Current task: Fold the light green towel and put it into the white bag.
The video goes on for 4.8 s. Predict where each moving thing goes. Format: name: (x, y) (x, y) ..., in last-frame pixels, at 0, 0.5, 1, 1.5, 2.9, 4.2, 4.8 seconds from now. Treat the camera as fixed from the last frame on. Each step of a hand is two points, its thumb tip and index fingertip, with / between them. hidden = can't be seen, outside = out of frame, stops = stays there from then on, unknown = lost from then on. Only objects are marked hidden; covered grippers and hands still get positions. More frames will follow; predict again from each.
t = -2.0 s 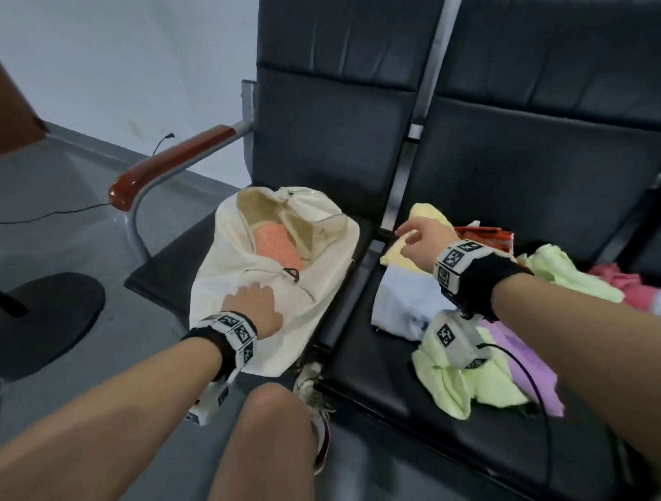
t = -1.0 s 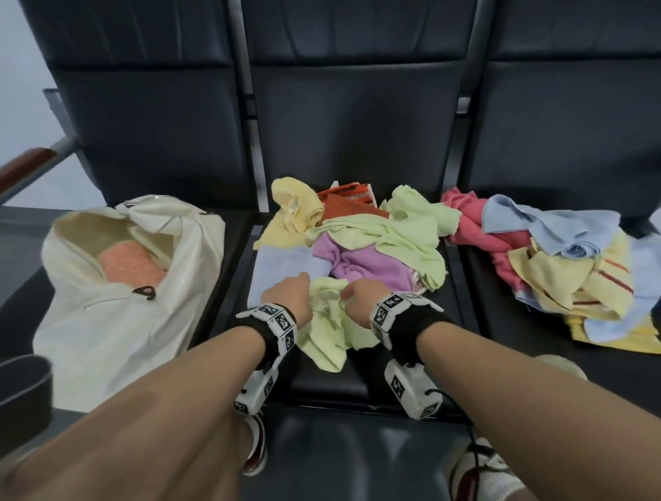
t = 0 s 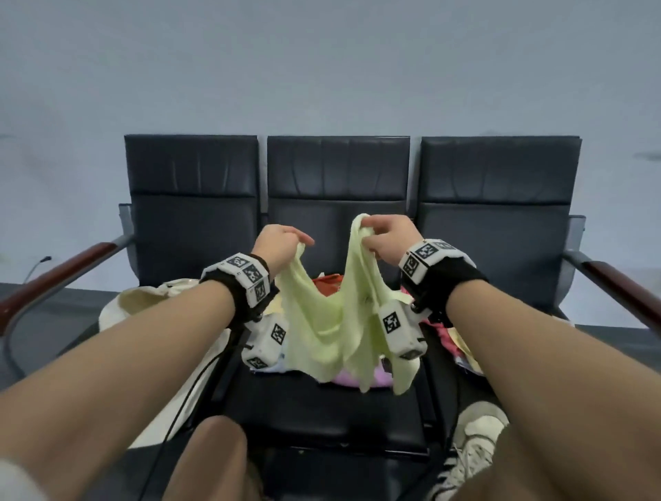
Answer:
light green towel: (336, 325) (331, 308) (321, 283) (318, 293) (312, 334) (340, 330) (335, 337)
left hand: (293, 244)/(315, 244) (317, 242)/(313, 257) (336, 187)/(335, 201) (337, 175)/(334, 177) (314, 251)/(315, 271) (273, 303)/(272, 322) (288, 347)/(283, 342)
right hand: (368, 243)/(354, 224) (370, 251)/(364, 237) (345, 245)/(348, 247) (298, 269)/(310, 264) (328, 242)/(327, 259) (380, 231)/(378, 248) (374, 258)/(371, 253)

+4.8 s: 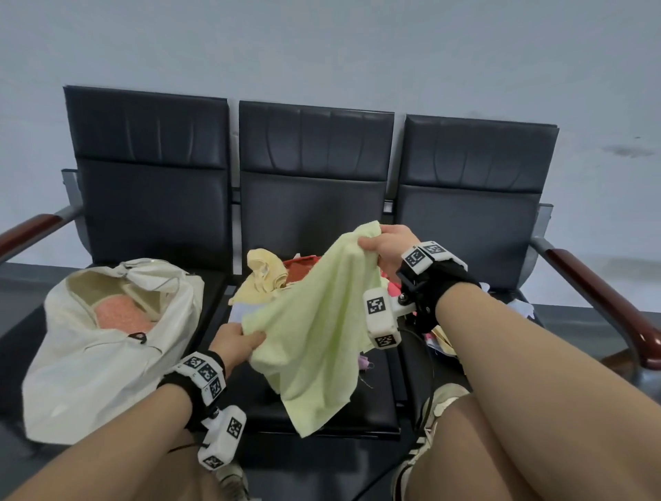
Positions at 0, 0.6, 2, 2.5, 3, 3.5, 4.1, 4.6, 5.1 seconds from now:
light green towel: (315, 329) (303, 303) (305, 296) (303, 314) (306, 230) (311, 305) (309, 354) (303, 357) (285, 357)
left hand: (264, 337)/(259, 330) (231, 243)/(230, 225) (193, 237)/(196, 228) (180, 210)/(185, 215) (205, 169)/(210, 168) (234, 320)/(236, 321) (224, 423)/(221, 431) (231, 412)/(225, 408) (245, 384)/(240, 396)
right hand: (358, 249)/(355, 242) (391, 215)/(398, 235) (409, 225)/(414, 226) (426, 225)/(428, 236) (404, 171)/(404, 173) (388, 309)/(386, 324) (391, 421)/(389, 427) (360, 389)/(368, 389) (276, 330)/(282, 333)

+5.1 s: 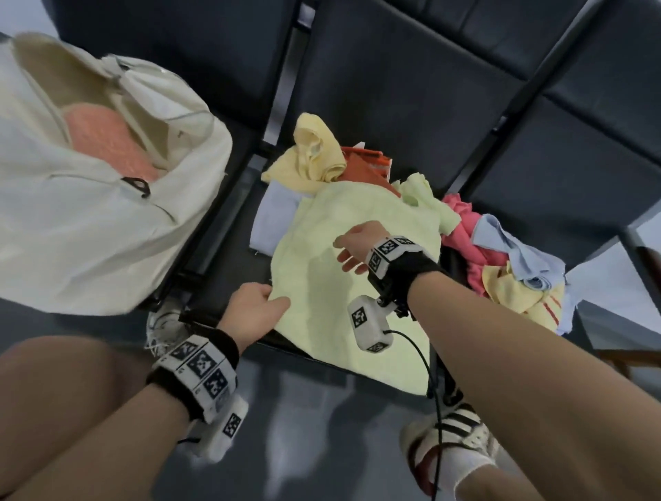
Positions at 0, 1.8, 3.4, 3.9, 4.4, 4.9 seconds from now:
light green towel: (346, 284) (356, 286) (395, 286) (406, 287) (404, 283) (401, 280)
left hand: (285, 300)/(278, 314) (304, 296)/(311, 295) (435, 369)/(439, 331) (410, 353)/(415, 327) (377, 361)/(377, 346) (368, 360)/(371, 353)
right hand: (337, 243)/(341, 249) (313, 188)/(327, 178) (458, 245)/(456, 239) (470, 241)/(462, 238) (404, 359)/(406, 351) (380, 383)/(386, 356)

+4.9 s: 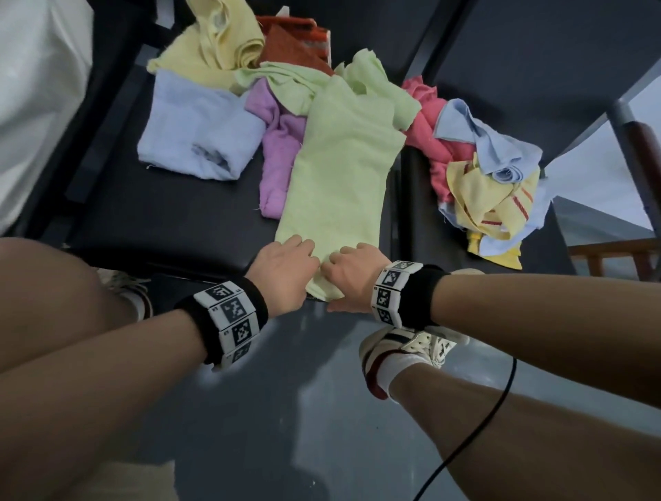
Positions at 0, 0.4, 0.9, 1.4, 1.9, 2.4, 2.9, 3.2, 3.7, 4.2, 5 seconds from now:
left hand: (304, 281)/(309, 273) (298, 278)/(306, 271) (288, 268)/(307, 263) (289, 258)/(303, 258) (300, 250)/(303, 243) (296, 272)/(305, 269) (295, 266)/(310, 265) (304, 260)/(319, 257) (308, 272)/(306, 273) (307, 265)/(311, 260) (309, 254)/(306, 257)
right hand: (322, 304)/(330, 274) (334, 288)/(332, 276) (341, 273)/(333, 271) (347, 265)/(342, 267) (345, 270)/(339, 263) (340, 274)/(335, 271) (336, 269)/(335, 271) (336, 255)/(335, 259) (332, 271)/(334, 262) (332, 278)/(340, 272) (330, 265)/(327, 262)

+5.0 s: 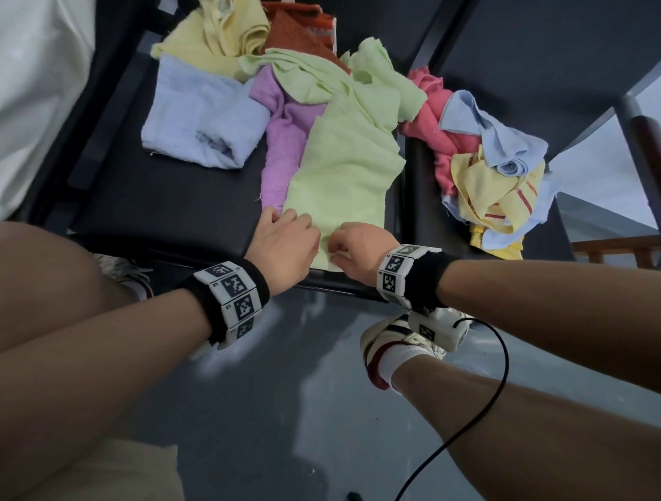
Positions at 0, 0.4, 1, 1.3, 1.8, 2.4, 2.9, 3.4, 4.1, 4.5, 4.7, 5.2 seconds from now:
light green towel: (346, 184) (345, 183) (345, 186) (346, 186) (346, 190) (344, 195) (344, 200) (345, 202) (345, 209) stops
left hand: (313, 243)/(310, 247) (314, 268)/(311, 248) (313, 261)/(309, 250) (319, 249)/(317, 234) (304, 262)/(309, 246) (313, 260)/(313, 237) (306, 258)/(308, 245) (302, 267)/(310, 239) (314, 262)/(316, 237) (307, 254)/(318, 237) (312, 245)/(313, 237) (315, 259)/(319, 233)
right hand: (334, 255)/(331, 252) (332, 269)/(325, 248) (332, 272)/(327, 255) (337, 263)/(327, 237) (331, 257)/(320, 241) (334, 251)/(328, 237) (330, 273)/(329, 245) (335, 255)/(333, 242) (335, 259)/(332, 240) (333, 265)/(331, 238) (333, 269)/(330, 235) (335, 260)/(329, 234)

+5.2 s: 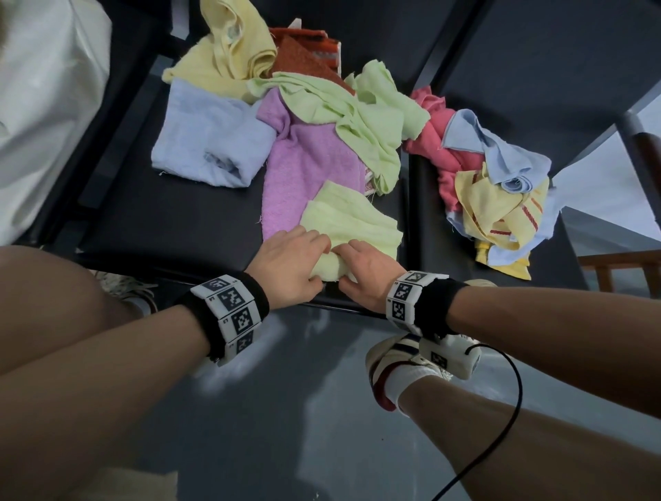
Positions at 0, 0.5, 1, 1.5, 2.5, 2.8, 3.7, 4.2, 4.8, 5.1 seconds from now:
light green towel: (347, 230) (340, 236) (340, 244) (338, 247) (331, 253) (330, 255) (331, 257) (328, 256) (337, 254) (339, 255)
left hand: (319, 277)/(323, 252) (325, 263)/(311, 257) (325, 282)/(339, 261) (322, 274)/(325, 256) (325, 271)/(310, 264) (321, 284)/(326, 247) (330, 278)/(322, 242) (325, 267)/(315, 245) (318, 266)/(335, 223) (321, 269)/(333, 236)
right hand: (340, 278)/(333, 252) (340, 283)/(337, 253) (342, 275)/(346, 258) (334, 287)/(333, 255) (336, 294)/(335, 258) (337, 274)/(336, 254) (354, 273)/(341, 242) (339, 275)/(340, 248) (338, 290)/(346, 233) (350, 289)/(351, 246)

